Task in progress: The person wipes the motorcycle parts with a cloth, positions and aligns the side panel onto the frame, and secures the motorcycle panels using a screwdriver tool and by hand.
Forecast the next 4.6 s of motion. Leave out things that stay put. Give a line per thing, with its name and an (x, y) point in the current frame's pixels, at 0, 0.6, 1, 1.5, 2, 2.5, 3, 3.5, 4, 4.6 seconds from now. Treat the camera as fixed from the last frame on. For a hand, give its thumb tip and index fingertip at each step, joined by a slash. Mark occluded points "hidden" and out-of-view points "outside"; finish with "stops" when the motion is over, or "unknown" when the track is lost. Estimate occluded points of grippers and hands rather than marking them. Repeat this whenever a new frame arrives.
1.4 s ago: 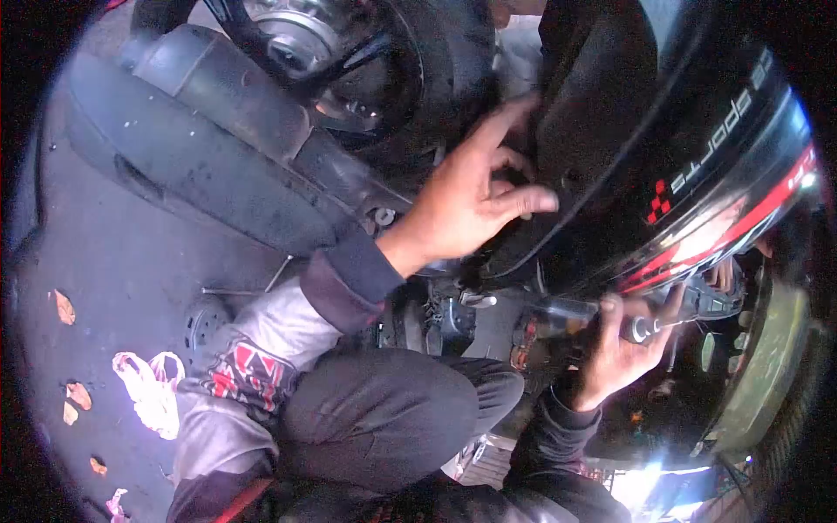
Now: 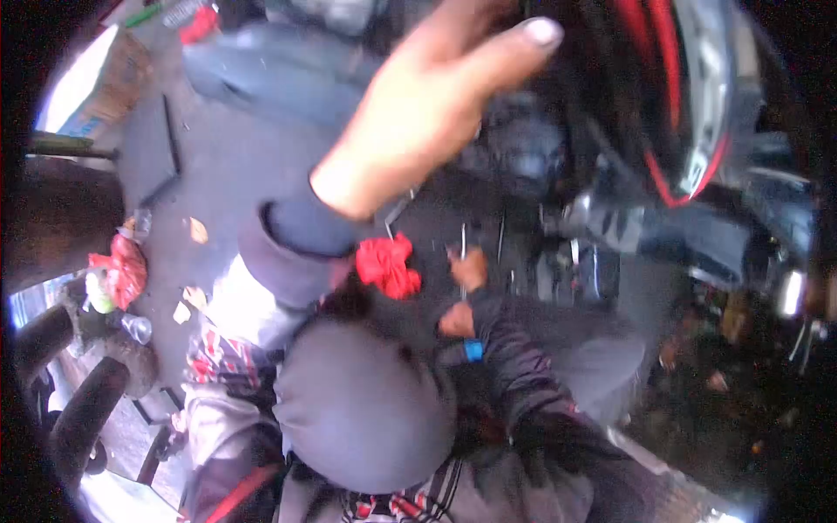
silver metal screwdriver: (463, 248) (451, 247) (389, 236) (435, 182) hidden hidden hidden hidden outside hidden
right hand: (449, 252)/(459, 253) (438, 253)/(445, 256) (378, 246)/(389, 245) (376, 170)/(393, 155) outside unknown

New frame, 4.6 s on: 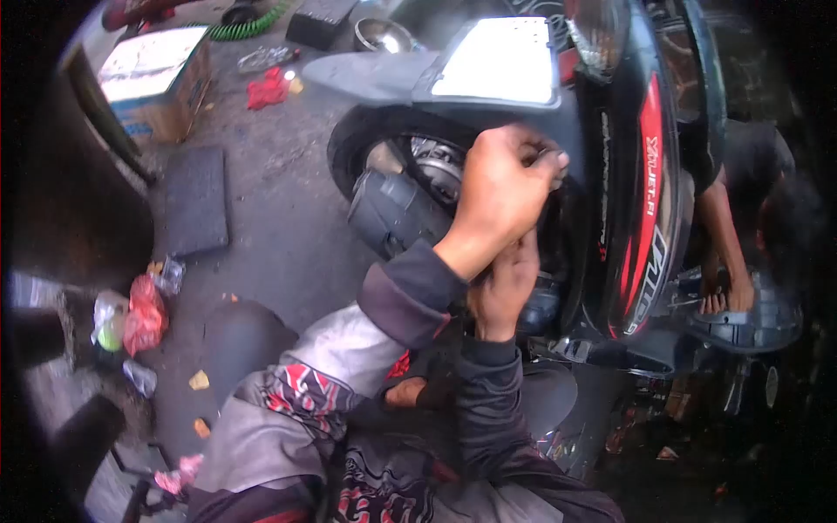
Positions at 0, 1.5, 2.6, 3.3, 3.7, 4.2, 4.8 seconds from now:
silver metal screwdriver: hidden (497, 221) hidden (478, 140) (454, 128) (467, 123) (464, 123)
left hand: (561, 155)/(553, 153) (527, 130)/(532, 128) (560, 146)/(551, 128) (448, 132)/(432, 148) (437, 141)/(428, 129) (432, 132)/(417, 102) (434, 133)/(432, 113)
right hand: (510, 232)/(505, 202) (489, 241)/(505, 208) (497, 201)/(499, 177) (477, 141)/(477, 125) (478, 134)/(467, 124) (452, 126)/(450, 123) (452, 121)/(452, 121)

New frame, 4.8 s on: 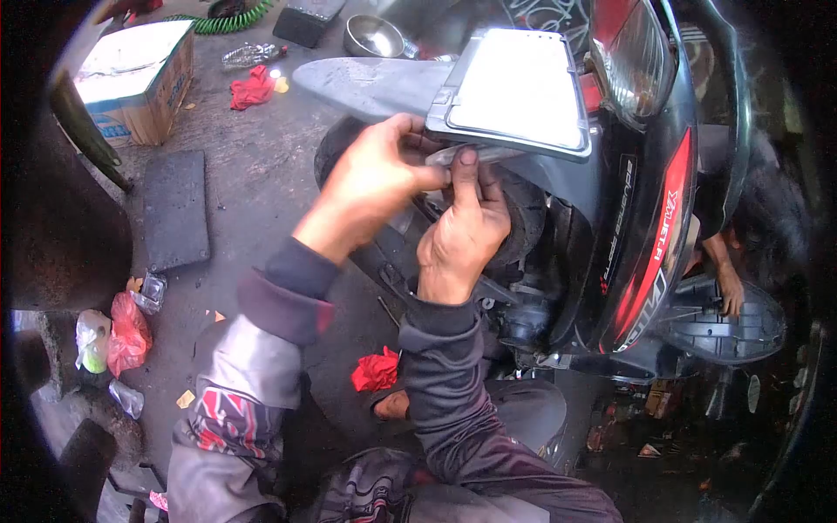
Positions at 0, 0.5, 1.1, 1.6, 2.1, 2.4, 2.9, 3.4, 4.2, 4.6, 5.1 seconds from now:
silver metal screwdriver: (479, 154) (478, 158) (479, 169) (488, 164) (482, 159) (482, 162) (494, 168) (484, 164) (478, 188) (560, 391) (561, 436)
left hand: (448, 166)/(444, 140) (448, 169)/(446, 139) (450, 180)/(457, 167) (460, 187)/(463, 165) (457, 173)/(457, 157) (456, 176)/(451, 159) (492, 150)/(504, 190) (524, 172)/(477, 184) (466, 200)/(466, 228) (534, 373)/(523, 368) (630, 291)/(602, 270)
right hand: (467, 152)/(463, 149) (462, 158)/(456, 156) (478, 174)/(462, 166) (478, 171)/(465, 167) (478, 176)/(482, 184) (656, 178)/(726, 171) (599, 148)/(701, 118) (640, 156)/(703, 131) (599, 251)/(672, 220) (549, 401)/(560, 375) (551, 452)/(568, 426)

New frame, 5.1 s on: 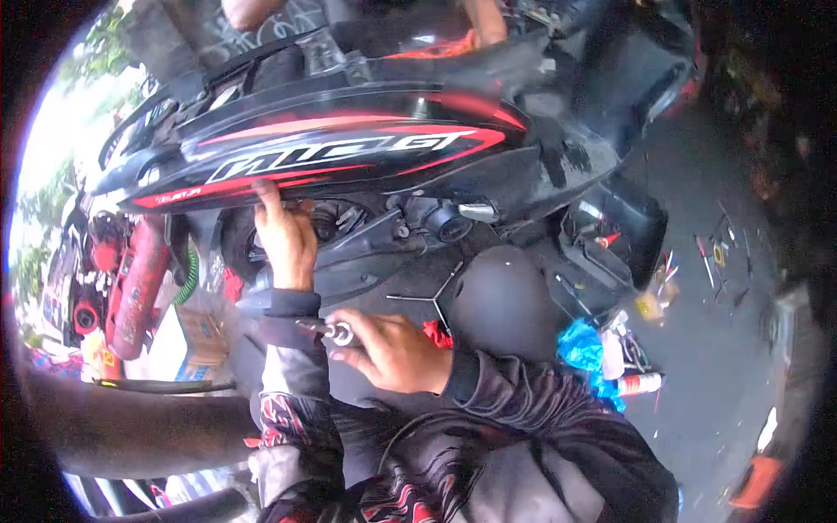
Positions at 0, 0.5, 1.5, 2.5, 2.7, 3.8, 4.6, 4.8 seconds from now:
silver metal screwdriver: (339, 333) (359, 337) (584, 258) (608, 233) (564, 250) (547, 183) (553, 159) (554, 155)
left hand: (255, 184)/(281, 178) (276, 212)/(286, 199) (555, 168)/(562, 139) (599, 239)/(592, 241) (579, 255)/(569, 264) (556, 190)/(550, 176) (550, 171)/(525, 134) (549, 169)/(529, 128)
right hand: (338, 357)/(336, 318) (351, 368)/(352, 303) (591, 279)/(567, 230) (621, 241)/(618, 233) (622, 245)/(620, 246) (542, 156)/(538, 141) (541, 134)/(534, 129) (536, 137)/(529, 137)

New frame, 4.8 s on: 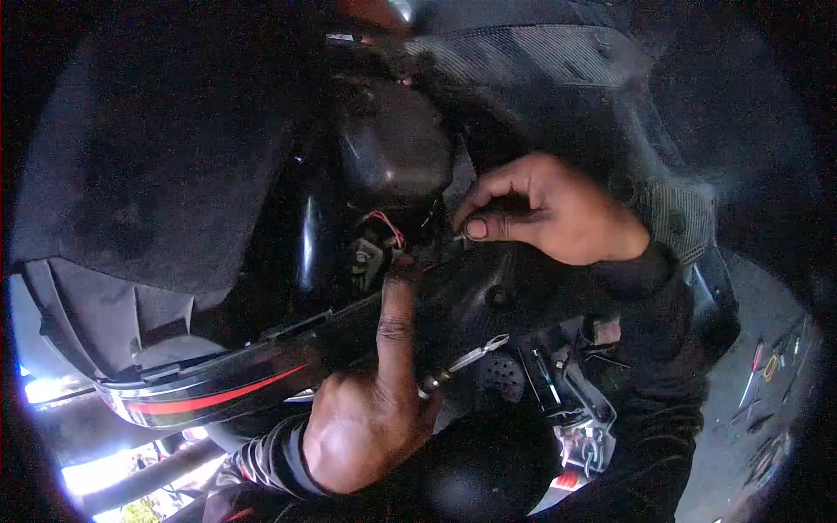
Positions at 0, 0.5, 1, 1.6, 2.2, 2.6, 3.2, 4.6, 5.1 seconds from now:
silver metal screwdriver: (433, 382) (436, 382) (436, 370) (525, 332) (575, 184) (536, 136) (480, 124) (477, 118) (483, 130)
left hand: (426, 385)/(389, 274) (422, 384)/(381, 274) (434, 381)/(370, 267) (486, 421)/(379, 278) (460, 387)/(376, 265) (460, 392)/(378, 266) (460, 391)/(385, 269) (463, 383)/(383, 272) (467, 386)/(381, 274)
right hand: (473, 233)/(463, 216) (455, 244)/(456, 219) (485, 371)/(479, 348) (535, 384)/(554, 327) (652, 123)/(623, 113) (584, 54)/(564, 53) (547, 17)/outside (481, 2)/outside (448, 56)/(485, 2)

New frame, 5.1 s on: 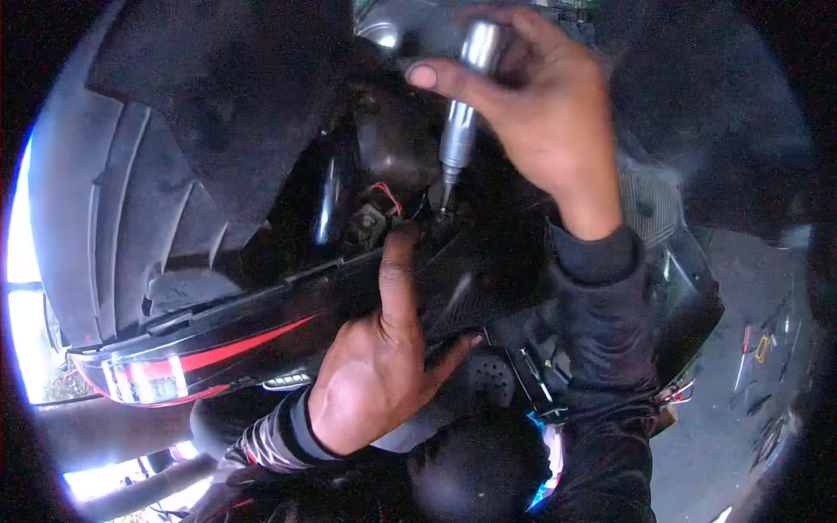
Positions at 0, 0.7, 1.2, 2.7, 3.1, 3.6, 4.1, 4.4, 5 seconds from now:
silver metal screwdriver: (463, 111) (458, 108) (471, 111) (685, 122) (627, 350) hidden hidden hidden hidden
left hand: (461, 341)/(385, 231) (459, 340)/(382, 228) (457, 341)/(384, 229) (428, 414)/(381, 310) outside outside (319, 448)/(337, 414) (357, 484)/(372, 449) (324, 450)/(322, 413)
right hand: (440, 60)/(463, 26) (455, 58)/(461, 27) outside/(463, 25) (681, 106)/(646, 84) (610, 362)/(631, 352) (616, 349)/(625, 339) (556, 402)/(580, 384) (361, 489)/(377, 438) (308, 434)/(335, 415)

